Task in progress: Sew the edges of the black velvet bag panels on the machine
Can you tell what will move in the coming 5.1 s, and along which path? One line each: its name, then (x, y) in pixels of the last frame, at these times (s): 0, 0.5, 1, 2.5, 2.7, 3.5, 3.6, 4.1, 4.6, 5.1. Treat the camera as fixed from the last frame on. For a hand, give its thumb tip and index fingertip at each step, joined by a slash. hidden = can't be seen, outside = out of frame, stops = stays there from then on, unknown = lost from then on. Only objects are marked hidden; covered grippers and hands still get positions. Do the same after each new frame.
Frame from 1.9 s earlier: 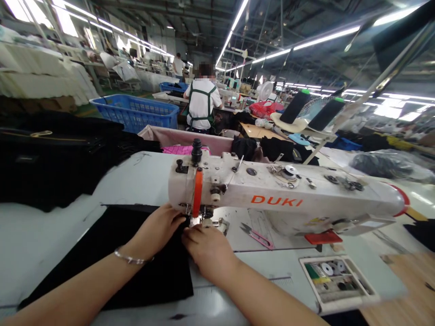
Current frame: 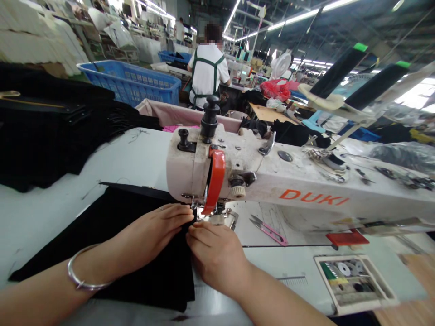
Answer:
black velvet zippered bag panel: (119, 243) (123, 242) (124, 242) (132, 219) (131, 218) (133, 220) (134, 219) (134, 215) (134, 191) (136, 172)
left hand: (175, 223)/(196, 218) (153, 297)/(185, 272) (155, 270)/(171, 249) (167, 261)/(193, 249) (167, 261)/(192, 249) (171, 272)/(189, 269) (173, 273)/(191, 272) (168, 268)/(189, 267) (173, 228)/(190, 230) (176, 202)/(178, 205)
right hand: (192, 244)/(182, 241) (232, 235)/(219, 230) (188, 312)/(190, 290) (193, 277)/(186, 283) (197, 275)/(193, 285) (193, 285)/(187, 288) (192, 284)/(188, 290) (195, 284)/(185, 275) (196, 253)/(191, 238) (198, 236)/(194, 223)

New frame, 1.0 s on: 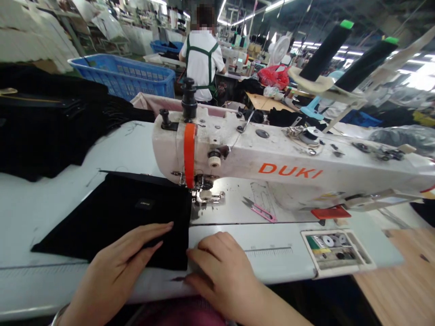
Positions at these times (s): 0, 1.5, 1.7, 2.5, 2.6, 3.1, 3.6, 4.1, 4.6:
black velvet zippered bag panel: (126, 220) (132, 202) (131, 200) (133, 202) (133, 201) (133, 198) (133, 178) (133, 162) (133, 159)
left hand: (155, 243)/(168, 227) (166, 237)/(189, 228) (166, 237)/(189, 228) (169, 245)/(186, 243) (171, 245)/(187, 245) (166, 242)/(186, 242) (170, 211)/(187, 212) (172, 188)/(176, 192) (177, 185)/(184, 183)
right hand: (185, 276)/(187, 259) (188, 248)/(183, 254) (192, 246)/(189, 255) (189, 255)/(184, 258) (188, 255)/(185, 260) (190, 254)/(181, 247) (193, 232)/(187, 219) (194, 217)/(190, 207) (209, 206)/(203, 206)

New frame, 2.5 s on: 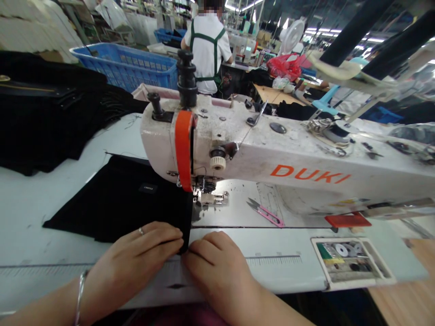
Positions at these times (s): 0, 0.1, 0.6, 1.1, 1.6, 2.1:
black velvet zippered bag panel: (129, 201) (130, 200) (129, 196) (130, 175) (131, 157) (130, 154)
left hand: (166, 248)/(185, 246) (169, 249)/(187, 249) (164, 245)/(185, 245) (170, 210)/(188, 212) (173, 186)/(177, 190) (177, 183)/(185, 181)
right hand: (188, 260)/(183, 262) (188, 259)/(184, 264) (190, 259)/(180, 251) (193, 233)/(188, 219) (195, 218)/(191, 206) (211, 206)/(204, 207)

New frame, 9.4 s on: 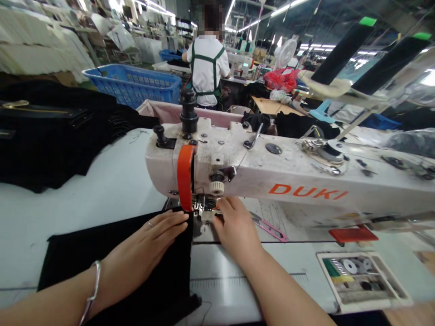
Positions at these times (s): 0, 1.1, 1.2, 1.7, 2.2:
black velvet zippered bag panel: (119, 267) (130, 278) (131, 277) (121, 251) (122, 263)
left hand: (161, 239)/(187, 227) (174, 242)/(190, 244) (176, 241)/(189, 245) unknown
right hand: (216, 215)/(214, 215) (197, 256)/(197, 259) (196, 257)/(197, 258) (202, 269)/(204, 277) (204, 262)/(198, 272)

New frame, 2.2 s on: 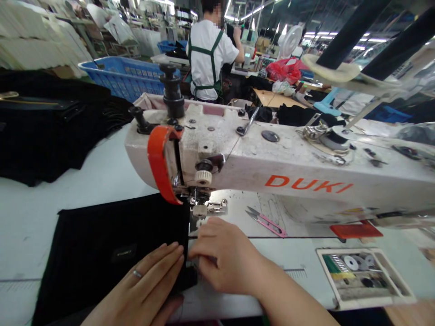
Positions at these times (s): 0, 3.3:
black velvet zippered bag panel: (116, 255) (129, 181)
right hand: (199, 255)/(193, 265) (199, 217)/(191, 214)

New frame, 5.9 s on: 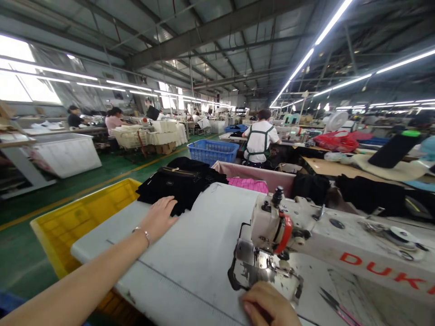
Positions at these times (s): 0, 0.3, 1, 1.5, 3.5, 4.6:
black velvet zippered bag panel: (170, 186) (169, 185) (174, 293) (180, 285) (172, 298) (201, 266)
left hand: (177, 215)/(177, 207) (181, 200)/(180, 194) (201, 278)/(209, 254) (206, 288)/(208, 288) unknown

